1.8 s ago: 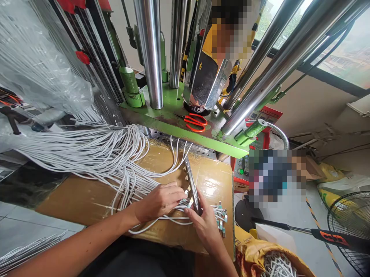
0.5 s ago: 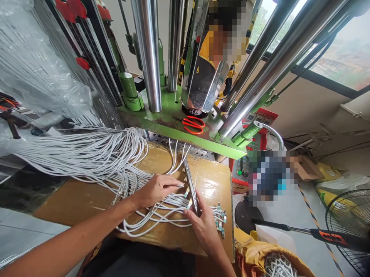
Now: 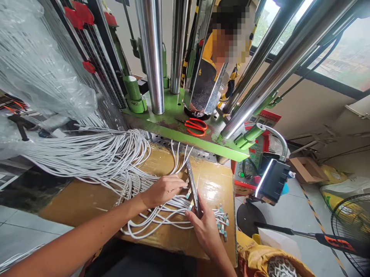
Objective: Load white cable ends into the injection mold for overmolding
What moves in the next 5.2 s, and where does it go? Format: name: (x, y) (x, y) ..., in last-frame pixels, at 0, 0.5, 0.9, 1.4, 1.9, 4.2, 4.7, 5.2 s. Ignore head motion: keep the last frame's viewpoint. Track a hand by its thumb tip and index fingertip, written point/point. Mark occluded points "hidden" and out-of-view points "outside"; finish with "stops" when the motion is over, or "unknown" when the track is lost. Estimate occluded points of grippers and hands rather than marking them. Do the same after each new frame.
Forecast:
slotted metal jig bar: (193, 189) (193, 189) (193, 189) (194, 189) (203, 189) (205, 195) stops
slotted metal jig bar: hidden hidden hidden hidden hidden hidden (191, 145) (211, 170)
small bunch of white cables: (156, 215) (156, 212) (157, 211) (158, 209) (166, 206) (173, 204) stops
small bunch of white cables: (176, 165) (176, 165) (176, 165) (176, 165) (176, 165) (165, 154) (160, 151) (182, 177)
left hand: (181, 188)/(189, 189) (182, 176)/(182, 174) (182, 178)/(188, 179) (183, 176)/(190, 173) (191, 174)/(197, 161) (178, 142)/(181, 143) (170, 138)/(176, 144) (193, 167)/(193, 176)
right hand: (188, 211)/(195, 190) (188, 210)/(195, 190) (188, 209)/(195, 189) (191, 211)/(196, 190) (205, 213)/(209, 200) unknown

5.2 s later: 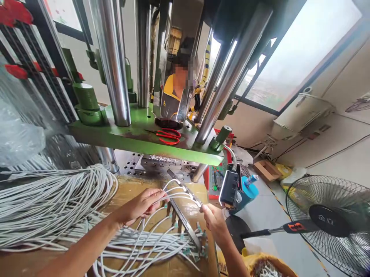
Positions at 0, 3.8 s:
slotted metal jig bar: (186, 190) (178, 193)
small bunch of white cables: (151, 242) (150, 193)
left hand: (166, 192)/(167, 201) (156, 161)/(157, 162)
right hand: (203, 204)/(200, 215) (173, 166)/(167, 162)

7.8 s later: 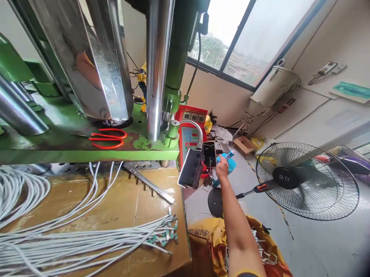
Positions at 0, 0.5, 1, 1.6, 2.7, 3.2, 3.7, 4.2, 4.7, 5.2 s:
slotted metal jig bar: (149, 183) (149, 183) (149, 183) (149, 183) (149, 183) (149, 183) (145, 183) (132, 202) (132, 201) (131, 205)
bundle of white cables with green connectors: (92, 246) (89, 246) (83, 247) (51, 259) outside stops

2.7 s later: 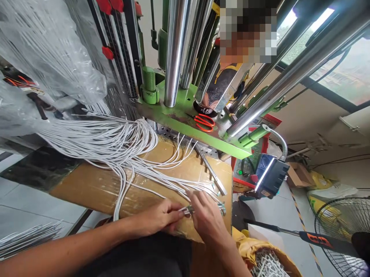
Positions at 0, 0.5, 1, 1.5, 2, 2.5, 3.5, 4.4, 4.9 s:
slotted metal jig bar: (210, 170) (210, 170) (208, 167) (198, 176) stops
small bunch of white cables: (153, 221) (154, 215) (152, 210) (152, 213) (156, 211) (156, 214) hidden (157, 204) (157, 204)
left hand: (187, 212)/(179, 225) (185, 189)/(184, 190) (185, 193)/(187, 197) (188, 202)/(193, 206) (186, 201)/(195, 203) (191, 187)/(189, 194) unknown
right hand: (197, 209)/(188, 197) (200, 187)/(195, 185) (216, 185)/(213, 179) (196, 199)/(200, 181) (198, 199)/(200, 181) (193, 199)/(200, 182) stops

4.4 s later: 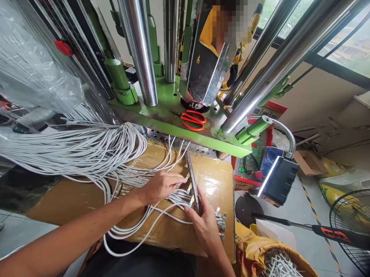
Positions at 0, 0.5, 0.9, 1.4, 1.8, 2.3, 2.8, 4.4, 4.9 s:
slotted metal jig bar: (193, 182) (191, 182) (189, 181) (190, 182) (191, 182) (192, 182) (195, 185) (205, 186) (205, 186)
small bunch of white cables: (167, 163) (167, 163) (167, 163) (167, 163) (167, 163) (167, 163) (167, 163) (172, 157) (167, 154)
small bunch of white cables: (149, 215) (148, 216) (146, 216) (148, 213) (150, 210) (152, 207) (154, 205) (170, 201) (170, 201)

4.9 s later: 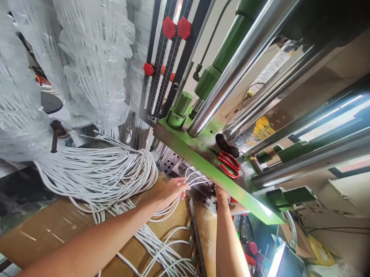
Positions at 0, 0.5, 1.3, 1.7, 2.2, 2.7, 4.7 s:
slotted metal jig bar: hidden (202, 193) (207, 243) (211, 230) (203, 222) stops
small bunch of white cables: (175, 199) (173, 194) (180, 242) (142, 251) (130, 146) hidden hidden
small bunch of white cables: (162, 250) (162, 250) (162, 250) (162, 250) (143, 266) (154, 270) (176, 200)
left hand: (192, 182)/(190, 185) (193, 177)/(193, 184) (207, 240)/(197, 247) (165, 235)/(163, 248) (138, 116)/(142, 118) (170, 182)/(172, 170) (193, 170)/(192, 170)

